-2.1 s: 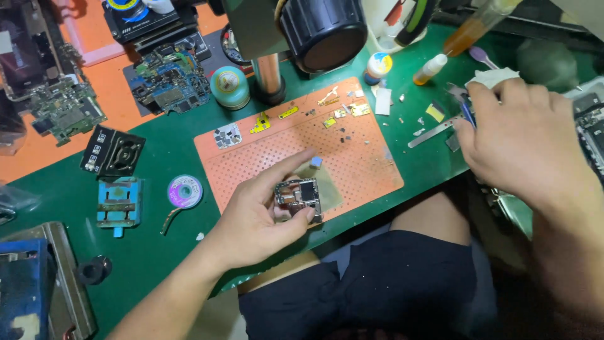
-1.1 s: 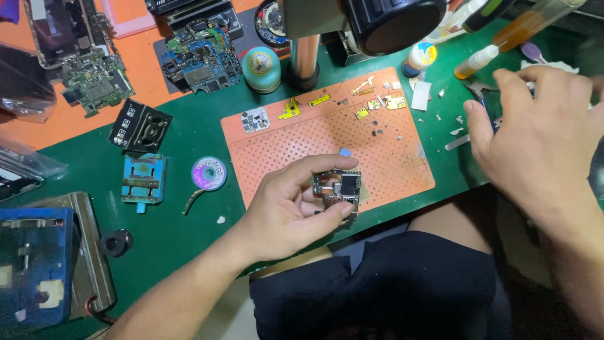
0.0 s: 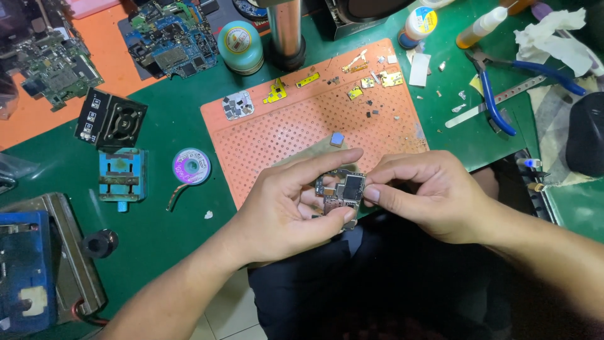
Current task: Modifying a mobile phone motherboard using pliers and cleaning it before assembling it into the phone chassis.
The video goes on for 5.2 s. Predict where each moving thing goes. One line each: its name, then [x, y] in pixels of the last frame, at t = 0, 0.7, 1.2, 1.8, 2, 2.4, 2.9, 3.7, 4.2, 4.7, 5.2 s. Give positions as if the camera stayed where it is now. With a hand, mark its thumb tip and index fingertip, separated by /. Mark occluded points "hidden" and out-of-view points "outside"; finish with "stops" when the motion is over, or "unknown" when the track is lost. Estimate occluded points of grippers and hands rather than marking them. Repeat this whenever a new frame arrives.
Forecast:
small phone motherboard: [342, 192] [341, 192] [339, 189] [337, 185] [332, 182] [332, 183] stops
left hand: [348, 214]/[356, 156] [347, 206]/[360, 160] [343, 210]/[352, 147] [340, 210]/[337, 131] [336, 205]/[327, 125] [334, 208]/[328, 131] [336, 202]/[345, 154] [338, 210]/[340, 150] [339, 212]/[342, 147] [340, 212]/[340, 146] [339, 213]/[346, 152]
right hand: [368, 194]/[358, 198] [368, 198]/[361, 197] [365, 196]/[363, 193] [391, 206]/[374, 193] [378, 207]/[375, 195] [365, 251]/[413, 250] [354, 295]/[400, 292] [353, 287]/[400, 285] [359, 286]/[399, 282] [352, 268]/[397, 272] [351, 261]/[393, 265]

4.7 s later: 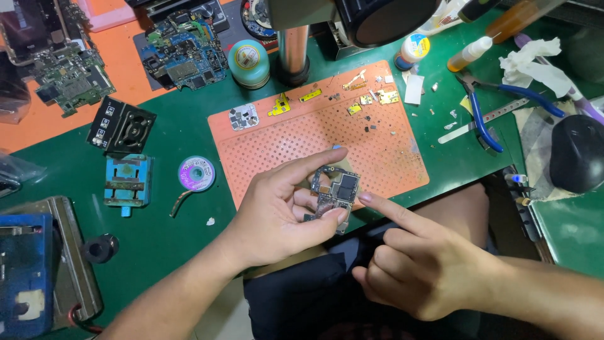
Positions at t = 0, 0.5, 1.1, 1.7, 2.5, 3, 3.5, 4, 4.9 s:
small phone motherboard: [335, 194] [337, 194] [346, 207] [363, 209] [388, 212] outside outside outside outside
left hand: [342, 218]/[343, 156] [342, 218]/[349, 161] [342, 223]/[346, 147] [257, 147]/[288, 178] [338, 215]/[340, 171] [431, 223]/[436, 220] outside outside outside
right hand: [354, 271]/[397, 275] [353, 265]/[393, 269] [379, 211]/[371, 190] [441, 286]/[434, 275] [451, 233]/[438, 212] outside outside outside outside

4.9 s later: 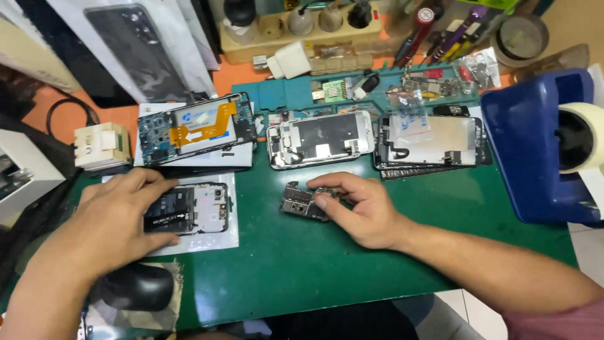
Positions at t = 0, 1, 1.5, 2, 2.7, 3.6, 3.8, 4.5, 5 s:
small phone motherboard: [306, 202] [409, 140] [391, 150] [423, 125] [382, 131] [361, 158] stops
phone chassis with black battery: [176, 210] [326, 148] [308, 169] [341, 184] [350, 193] [357, 193] [357, 194] [357, 199] [359, 200]
left hand: [174, 241]/[174, 183] [342, 184]/[310, 133] [337, 183]/[302, 136] [353, 187]/[336, 156] [357, 194]/[347, 160] [342, 173]/[357, 166] [340, 172]/[358, 173] [342, 174]/[345, 193] [344, 174]/[359, 175]
right hand: [320, 202]/[311, 185] [431, 143]/[450, 118] [411, 199]/[416, 143] [434, 127]/[437, 114] [411, 142]/[412, 129] [391, 158]/[398, 143] [388, 156]/[395, 143] [388, 152]/[393, 136] [391, 149]/[392, 135]

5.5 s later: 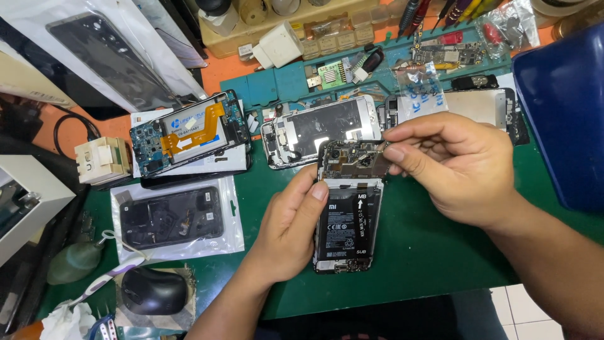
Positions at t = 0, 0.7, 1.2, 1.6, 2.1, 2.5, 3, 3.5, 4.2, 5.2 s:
small phone motherboard: [354, 161] [354, 164] [354, 167] [354, 169] [350, 174] [351, 176] [350, 179] [347, 186] [317, 161] [303, 158]
phone chassis with black battery: [348, 207] [348, 205] [346, 204] [348, 205] [346, 208] [347, 210] [348, 214] [354, 220] [335, 195] [321, 189]
left hand: [324, 186]/[342, 191] [321, 184]/[343, 187] [324, 186]/[326, 207] [326, 186]/[318, 212] [322, 183]/[316, 212] [326, 184]/[317, 213] [322, 183]/[316, 213] [345, 200]/[358, 183] [312, 183]/[332, 176] [301, 178]/[320, 169]
right hand: [388, 154]/[392, 134] [387, 158]/[390, 149] [385, 155]/[393, 142] [383, 156]/[389, 147] [377, 162]/[383, 156] [378, 165]/[386, 157] [375, 168]/[386, 139] [372, 188]/[363, 167] [343, 227]/[325, 190] [341, 245]/[330, 183]

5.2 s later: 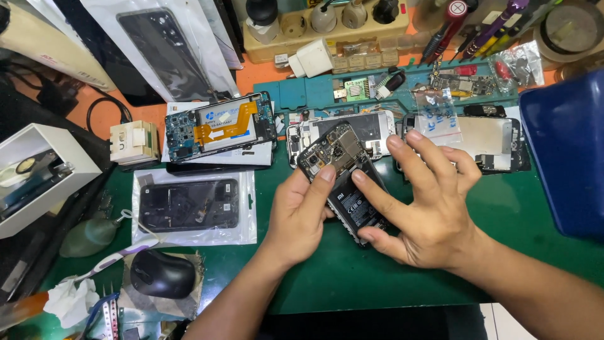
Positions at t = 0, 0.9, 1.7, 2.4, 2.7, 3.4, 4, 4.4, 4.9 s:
small phone motherboard: [332, 155] [343, 161] [335, 156] [340, 150] [329, 175] hidden hidden hidden hidden
phone chassis with black battery: [346, 184] [354, 189] [347, 182] [357, 174] [358, 198] [350, 228] [361, 244] stops
left hand: [328, 173]/[343, 169] [342, 182]/[357, 165] [332, 177]/[347, 163] [337, 188]/[347, 186] [338, 218]/[314, 128] [333, 221]/[327, 209] [346, 239]/[341, 229] [349, 243]/[345, 234] [349, 242]/[345, 235]
right hand: [363, 234]/[357, 178] [358, 220]/[360, 175] [359, 226]/[360, 165] [347, 214]/[370, 153] [365, 241]/[354, 172] [369, 241]/[320, 203] [371, 245]/[330, 207] [373, 249]/[346, 228] [365, 252]/[347, 234]

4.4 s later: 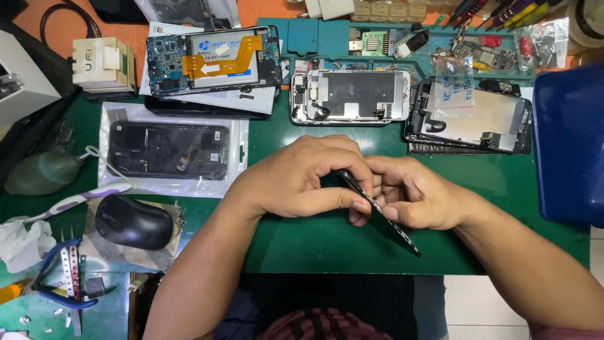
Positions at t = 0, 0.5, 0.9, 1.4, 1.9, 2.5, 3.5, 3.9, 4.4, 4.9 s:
phone chassis with black battery: [378, 211] [380, 211] [380, 209] [381, 207] [380, 209] [380, 210] [381, 210] [381, 210] [381, 210] [390, 185]
left hand: [369, 206]/[365, 196] [369, 204]/[364, 197] [369, 197]/[366, 191] [369, 196]/[369, 186] [367, 195]/[366, 187] [370, 196]/[367, 192] [372, 201]/[369, 190] [371, 199]/[370, 191] [370, 197]/[368, 191] [366, 158]/[365, 142]
right hand: [386, 216]/[355, 192] [383, 218]/[359, 198] [377, 215]/[359, 198] [386, 210]/[365, 199] [385, 212]/[365, 199] [381, 217]/[359, 200] [386, 210]/[356, 200] [379, 220]/[363, 203] [380, 218]/[365, 202] [431, 161]/[361, 169]

